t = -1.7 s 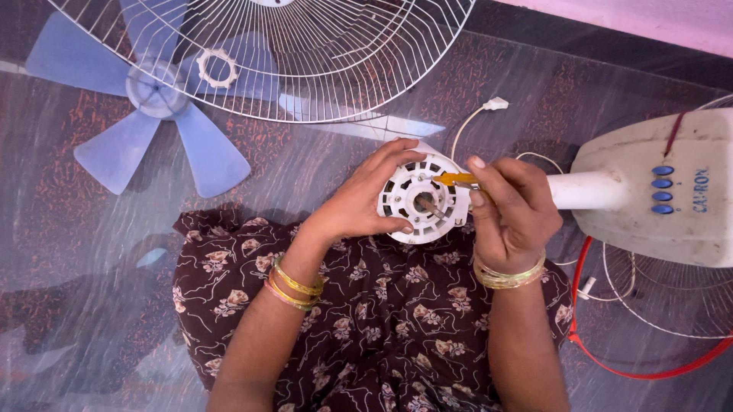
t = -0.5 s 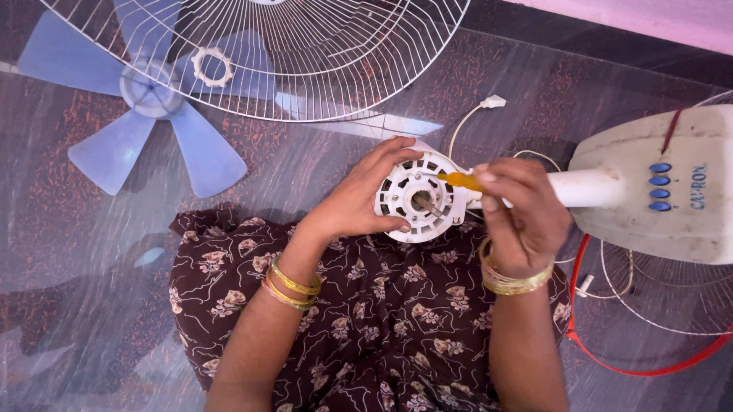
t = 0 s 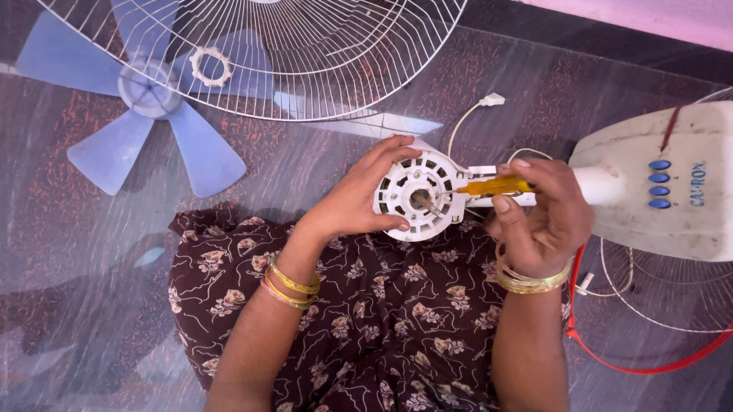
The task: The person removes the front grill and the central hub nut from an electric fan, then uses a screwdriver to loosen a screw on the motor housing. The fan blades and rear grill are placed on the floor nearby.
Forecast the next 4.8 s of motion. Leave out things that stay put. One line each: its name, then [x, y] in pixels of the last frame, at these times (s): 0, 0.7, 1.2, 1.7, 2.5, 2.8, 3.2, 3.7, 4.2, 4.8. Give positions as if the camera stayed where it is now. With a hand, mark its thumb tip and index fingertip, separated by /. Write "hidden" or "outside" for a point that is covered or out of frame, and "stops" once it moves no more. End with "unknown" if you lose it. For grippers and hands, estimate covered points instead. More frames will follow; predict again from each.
yellow-handled screwdriver: [483, 188] [471, 189] [469, 191] [470, 191] [466, 198] [463, 197] [458, 199] [466, 197] stops
right hand: [497, 192]/[518, 167] [476, 194]/[493, 168] [468, 199]/[482, 176] [480, 193]/[485, 173] [467, 204]/[481, 192] [469, 205]/[479, 193] [470, 209]/[459, 192] [465, 205]/[473, 178] [473, 194]/[483, 184] [472, 207]/[473, 191]

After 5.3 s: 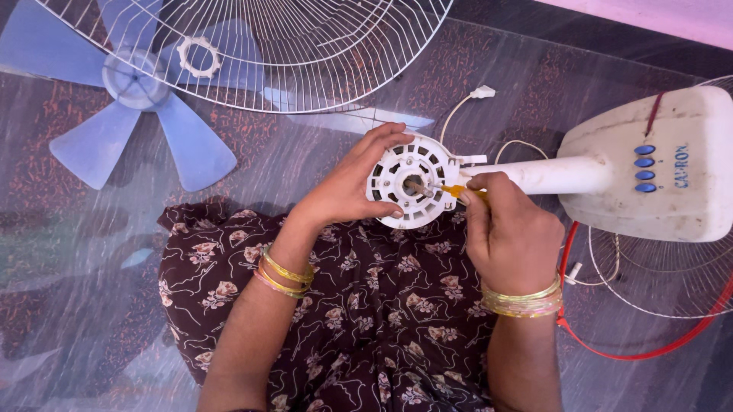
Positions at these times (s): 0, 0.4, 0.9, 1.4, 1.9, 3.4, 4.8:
right hand: [468, 191]/[477, 185] [460, 205]/[451, 189] [465, 213]/[452, 195] [475, 212]/[449, 187] [460, 191]/[479, 175] [455, 191]/[460, 180] [466, 195]/[461, 179]

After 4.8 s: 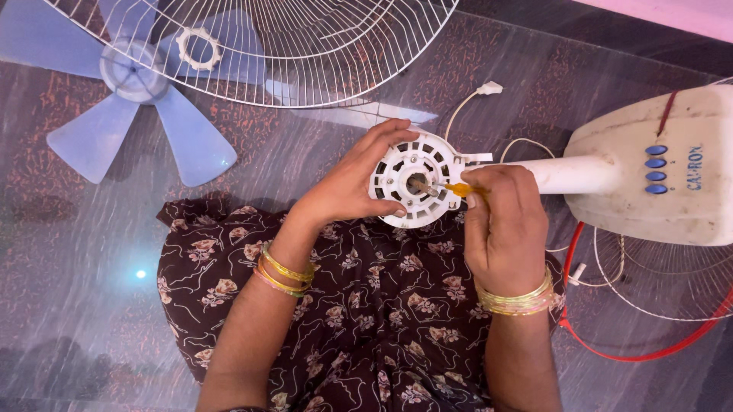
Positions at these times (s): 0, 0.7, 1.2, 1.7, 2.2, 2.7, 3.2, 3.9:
right hand: [475, 194]/[471, 178] [478, 203]/[469, 185] [471, 197]/[473, 173] [471, 205]/[462, 183] [483, 201]/[468, 180] [479, 207]/[459, 194] [483, 206]/[494, 191] [485, 205]/[472, 184]

